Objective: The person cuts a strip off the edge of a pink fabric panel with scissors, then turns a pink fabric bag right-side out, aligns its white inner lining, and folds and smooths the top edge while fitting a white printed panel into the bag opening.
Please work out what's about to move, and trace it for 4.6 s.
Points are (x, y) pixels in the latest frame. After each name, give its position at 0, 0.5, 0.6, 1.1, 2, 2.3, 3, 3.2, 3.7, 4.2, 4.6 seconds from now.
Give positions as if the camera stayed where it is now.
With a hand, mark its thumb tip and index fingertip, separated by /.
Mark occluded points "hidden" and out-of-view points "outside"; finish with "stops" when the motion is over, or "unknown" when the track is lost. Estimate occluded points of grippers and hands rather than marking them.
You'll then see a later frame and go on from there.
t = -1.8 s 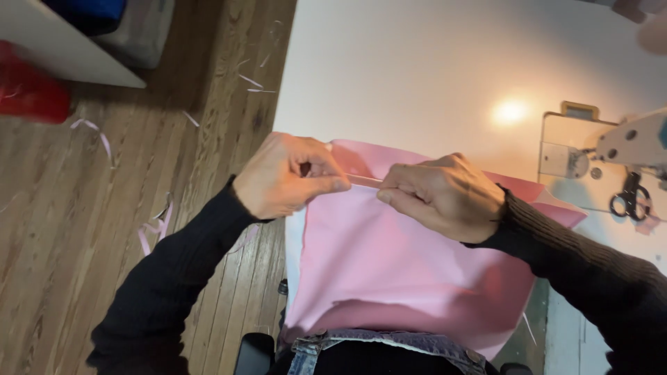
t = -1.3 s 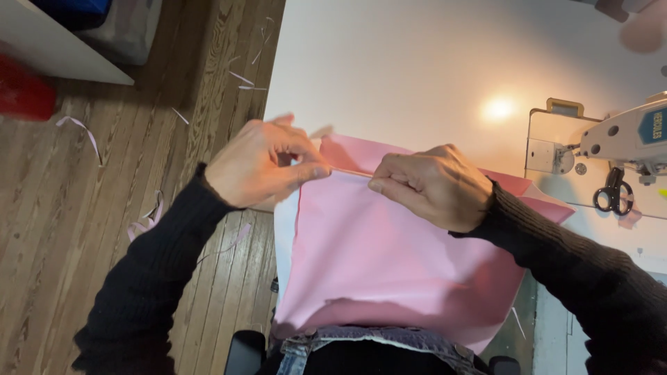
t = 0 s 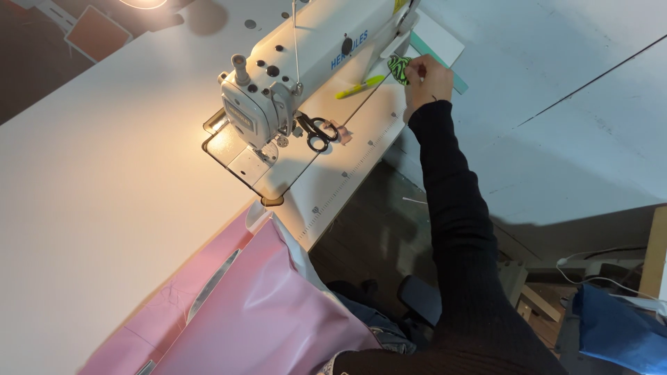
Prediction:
pink fabric bag with white side panels: hidden (217, 349) (214, 362) outside outside outside outside outside outside outside outside
right hand: (411, 67)/(416, 66) (424, 59)/(430, 54) (396, 99)/(406, 89) outside outside outside outside outside (213, 305)/(165, 283) (264, 261)/(259, 250) (262, 260)/(253, 249)

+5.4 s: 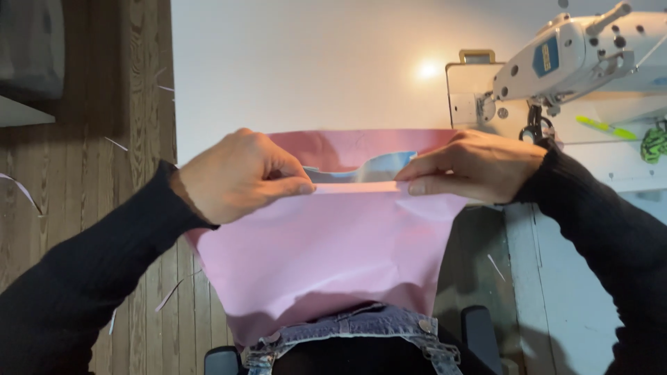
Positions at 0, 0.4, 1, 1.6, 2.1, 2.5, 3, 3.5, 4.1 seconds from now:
pink fabric bag with white side panels: (333, 224) (335, 221) (344, 230) (340, 230) (337, 239) (336, 235) (354, 224) (328, 231) (289, 231)
left hand: (310, 186)/(307, 188) (313, 186)/(308, 184) (344, 222)/(345, 216) (318, 208)/(319, 202) (308, 220)/(309, 216) (319, 213)/(318, 207) (401, 157)/(392, 174) (183, 230)/(212, 194) (424, 194)/(407, 191)
right hand: (418, 187)/(399, 181) (426, 186)/(418, 175) (460, 169)/(445, 165) (473, 157)/(455, 155) (475, 212)/(454, 189) (462, 176)/(459, 163) (462, 161)/(456, 155) (457, 177)/(451, 169) (454, 161)/(438, 150)

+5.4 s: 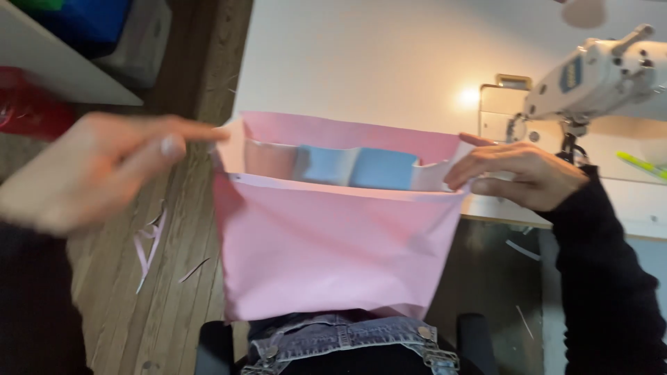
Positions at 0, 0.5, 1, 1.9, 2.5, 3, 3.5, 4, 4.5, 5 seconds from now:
pink fabric bag with white side panels: (339, 219) (345, 222) (337, 221) (349, 218) (343, 211) (342, 212) (356, 214) (365, 221) (370, 222) (374, 216)
left hand: (184, 151)/(216, 137) (222, 198)/(229, 201) (241, 134)/(256, 144) (315, 184)/(317, 182) (321, 182)/(321, 180) (330, 180)/(332, 179) (330, 187)/(328, 185) (354, 182)/(353, 178) (386, 196)/(377, 197) (387, 203)/(377, 205)
right hand: (472, 190)/(452, 185) (487, 211)/(482, 203) (482, 188)/(476, 182) (490, 204)/(480, 194) (384, 192)/(385, 186) (362, 194)/(362, 174) (456, 195)/(441, 183) (460, 191)/(451, 185) (417, 200)/(410, 179) (434, 208)/(431, 198)

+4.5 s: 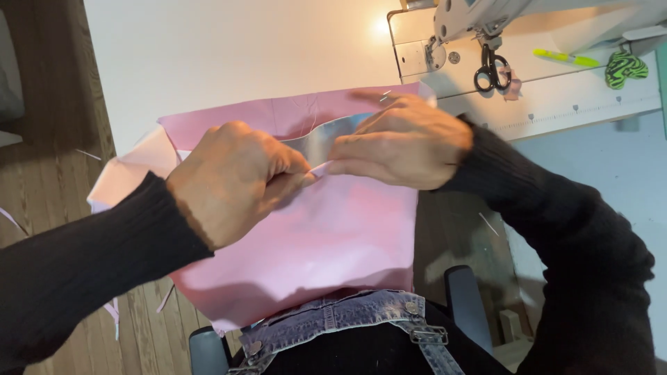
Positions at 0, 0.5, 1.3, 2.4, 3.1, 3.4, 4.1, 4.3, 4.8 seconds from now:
pink fabric bag with white side panels: (302, 214) (301, 209) (302, 213) hidden hidden (301, 227) (269, 185) (273, 184) (284, 189)
left hand: (308, 182)/(301, 184) (309, 191)/(301, 195) (288, 205)/(269, 174) unknown
right hand: (347, 174)/(336, 152) (366, 180)/(361, 169) (398, 165)/(384, 155) (638, 108)/(645, 102) (627, 104)/(630, 103) outside (340, 196)/(356, 182) (339, 198)/(352, 181) (334, 207)/(342, 194)

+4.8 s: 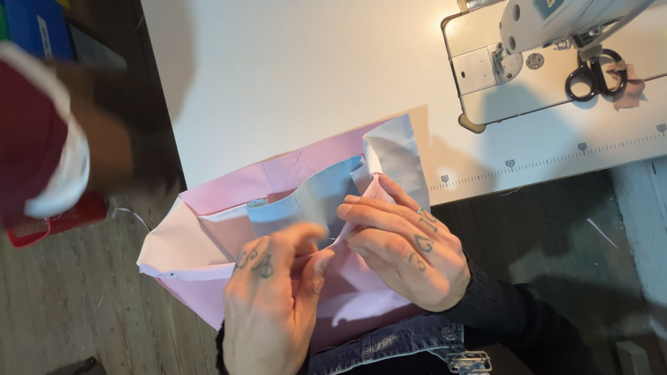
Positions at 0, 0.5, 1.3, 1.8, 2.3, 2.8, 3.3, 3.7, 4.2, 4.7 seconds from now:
pink fabric bag with white side panels: (297, 224) (303, 216) (296, 218) (297, 220) (322, 249) (334, 244) (340, 233) (345, 248) (341, 254) (339, 255)
small sewing pin: (336, 240) (353, 245) hidden hidden (386, 219) hidden hidden hidden hidden hidden
left hand: (328, 252)/(318, 240) (326, 257)/(331, 250) (330, 270)/(333, 259) (325, 272)/(328, 267) (149, 222)/(183, 192) (214, 234)/(224, 225) (276, 211)/(282, 204) (284, 220)/(291, 211) (287, 223)/(293, 217) (315, 237)/(318, 226)
right hand: (351, 240)/(353, 231) (359, 241)/(372, 232) (362, 288)/(350, 251) (373, 307)/(351, 253) (415, 188)/(407, 189) (488, 179)/(485, 169) (476, 157)/(474, 151) (390, 201)/(374, 171) (370, 205)/(370, 195) (349, 224)/(346, 205)

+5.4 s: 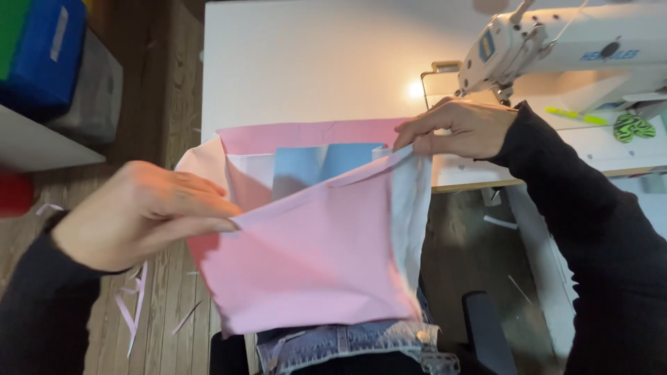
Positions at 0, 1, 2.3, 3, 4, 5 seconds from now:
pink fabric bag with white side panels: (313, 229) (312, 340) outside (337, 370) (361, 372) outside
left hand: (219, 233)/(237, 220) (219, 290)/(230, 262) outside/(267, 356) outside/(251, 338) (271, 332)/(270, 304) outside/(280, 364)
right hand: (415, 151)/(399, 145) (449, 227)/(411, 200) outside/(462, 333) (448, 277)/(416, 253) (467, 322)/(461, 297) (481, 353)/(472, 332)

